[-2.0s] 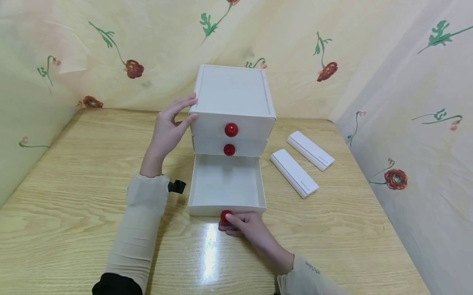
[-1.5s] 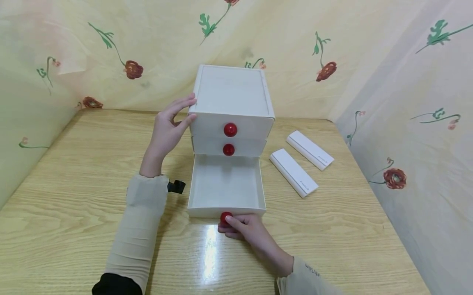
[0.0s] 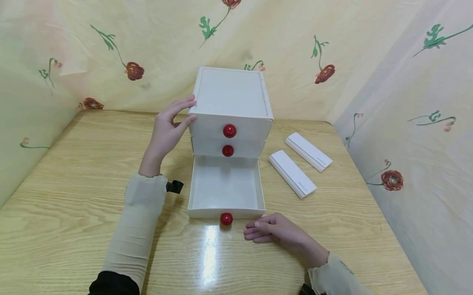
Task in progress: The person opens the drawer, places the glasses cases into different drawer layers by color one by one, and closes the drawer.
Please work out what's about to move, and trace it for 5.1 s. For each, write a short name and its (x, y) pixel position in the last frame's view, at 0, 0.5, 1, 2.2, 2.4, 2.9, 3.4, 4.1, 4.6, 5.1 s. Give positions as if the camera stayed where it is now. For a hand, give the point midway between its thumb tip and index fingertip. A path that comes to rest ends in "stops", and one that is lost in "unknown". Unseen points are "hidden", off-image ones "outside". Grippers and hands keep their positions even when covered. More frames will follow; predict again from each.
right hand: (258, 227) (269, 228) (276, 223) (286, 182) (292, 177) (303, 174) (302, 177) (300, 177) (300, 178) (301, 183)

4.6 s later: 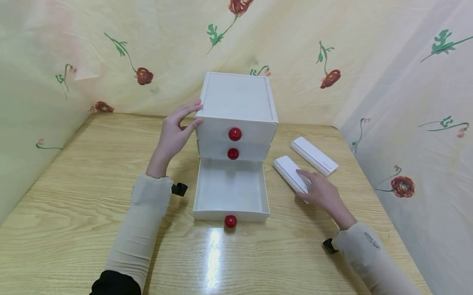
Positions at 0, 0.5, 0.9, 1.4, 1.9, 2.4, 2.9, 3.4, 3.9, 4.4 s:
white rectangular case: (296, 179) (294, 182) (294, 183) (291, 183) (277, 183) (260, 181) (248, 181) (237, 179) (229, 177) (229, 177)
right hand: (305, 182) (306, 187) (307, 189) (306, 190) (292, 191) (275, 189) (264, 188) (252, 185) (244, 183) (242, 182)

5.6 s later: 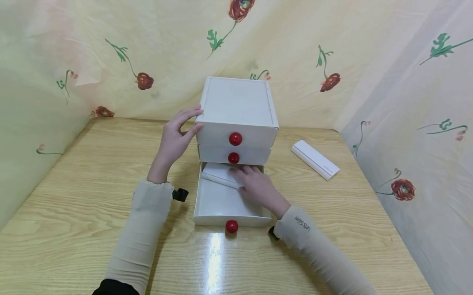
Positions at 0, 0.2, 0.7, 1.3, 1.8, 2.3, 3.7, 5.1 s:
right hand: (243, 180) (243, 180) (245, 183) (250, 187) (257, 188) (267, 188) (301, 178) (316, 160)

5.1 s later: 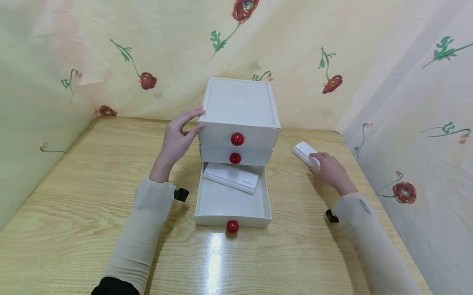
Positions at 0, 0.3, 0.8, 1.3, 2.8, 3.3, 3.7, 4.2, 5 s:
white rectangular case: (314, 160) (314, 160) (314, 160) (312, 163) (297, 179) (275, 183) (252, 185) (234, 191) (229, 197)
right hand: (318, 162) (319, 160) (319, 159) (318, 162) (304, 184) (284, 186) (262, 189) (243, 194) (236, 201)

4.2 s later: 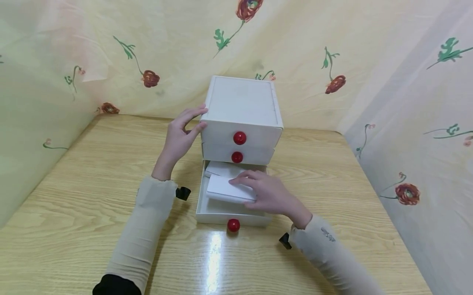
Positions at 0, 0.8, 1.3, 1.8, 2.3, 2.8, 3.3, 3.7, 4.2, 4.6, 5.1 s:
right hand: (245, 193) (237, 200) (238, 199) (238, 201) (241, 195) (246, 198) (250, 209) (252, 219) (254, 229) (251, 231) (247, 230)

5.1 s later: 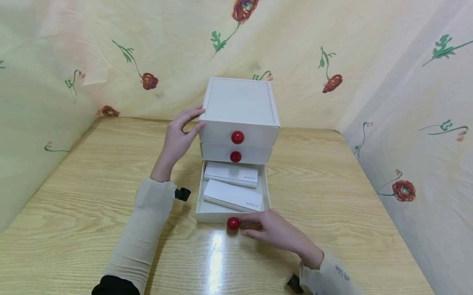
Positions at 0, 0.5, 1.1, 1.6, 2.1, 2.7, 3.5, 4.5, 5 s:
white drawer with red knob: (234, 211) (232, 204) (232, 203) (231, 202) (232, 200) (234, 190) (234, 180) (234, 168) hidden
right hand: (246, 228) (244, 219) (239, 221) (237, 220) (238, 216) (240, 204) (240, 192) (240, 179) unknown

